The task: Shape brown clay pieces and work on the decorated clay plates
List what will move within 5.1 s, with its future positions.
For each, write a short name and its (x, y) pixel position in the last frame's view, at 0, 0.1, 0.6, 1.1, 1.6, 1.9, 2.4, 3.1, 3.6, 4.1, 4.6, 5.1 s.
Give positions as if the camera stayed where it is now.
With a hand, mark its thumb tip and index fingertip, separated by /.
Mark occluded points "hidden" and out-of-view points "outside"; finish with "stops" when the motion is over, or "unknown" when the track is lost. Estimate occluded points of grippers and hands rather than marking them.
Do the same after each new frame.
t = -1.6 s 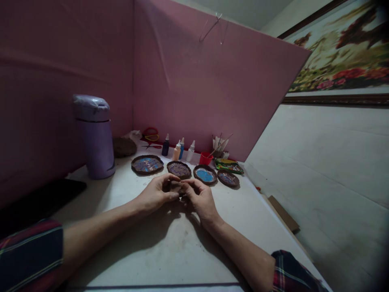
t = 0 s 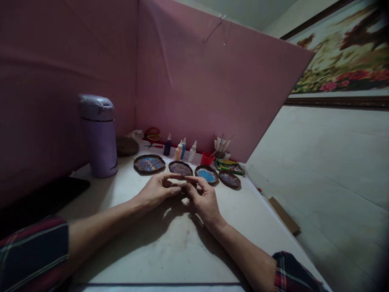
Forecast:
small brown clay piece: (182, 187) (184, 186) (183, 183) (183, 189) (180, 195) (180, 190) (180, 188) (178, 189) (182, 192) stops
left hand: (186, 187)/(185, 180) (184, 188)/(184, 181) (185, 190)/(186, 184) (181, 192)/(186, 181) (183, 183)/(186, 183) (183, 185)/(182, 179) (186, 192)/(181, 182) (189, 195)/(183, 183) (186, 184)/(182, 185) (184, 183)/(181, 185) (185, 183)/(183, 185) (186, 186)/(185, 183)
right hand: (186, 184)/(185, 178) (188, 182)/(188, 175) (183, 189)/(183, 183) (185, 187)/(184, 184) (185, 191)/(181, 181) (192, 178)/(185, 181) (183, 185)/(179, 186) (182, 187)/(180, 188) (188, 182)/(183, 185) (183, 187)/(186, 180) (185, 184)/(184, 183) (187, 183)/(185, 184)

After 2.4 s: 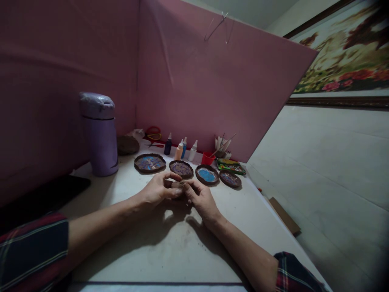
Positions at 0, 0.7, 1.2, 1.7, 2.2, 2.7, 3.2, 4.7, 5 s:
left hand: (186, 192)/(182, 181) (189, 195)/(183, 182) (187, 183)/(182, 184) (184, 182)/(181, 184) (185, 182)/(183, 184) (186, 185)/(185, 182) (177, 194)/(181, 188) (183, 188)/(183, 183) (182, 190)/(182, 185)
right hand: (183, 184)/(179, 185) (182, 186)/(180, 187) (188, 181)/(183, 185) (183, 186)/(186, 179) (186, 183)/(185, 182) (187, 182)/(185, 183) (186, 185)/(184, 184) (186, 190)/(184, 180) (182, 192)/(183, 182)

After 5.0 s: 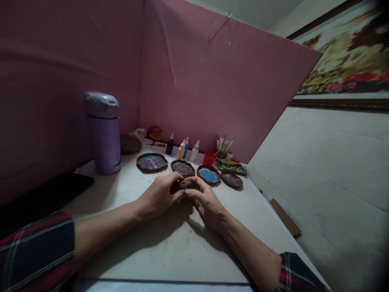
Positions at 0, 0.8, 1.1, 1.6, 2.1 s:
left hand: (185, 191)/(185, 185) (190, 194)/(189, 188) (191, 190)/(188, 184) (191, 189)/(188, 183) (191, 184)/(187, 183)
right hand: (185, 192)/(186, 182) (190, 186)/(187, 185) (192, 184)/(187, 182) (188, 188)/(187, 182) (190, 184)/(186, 181)

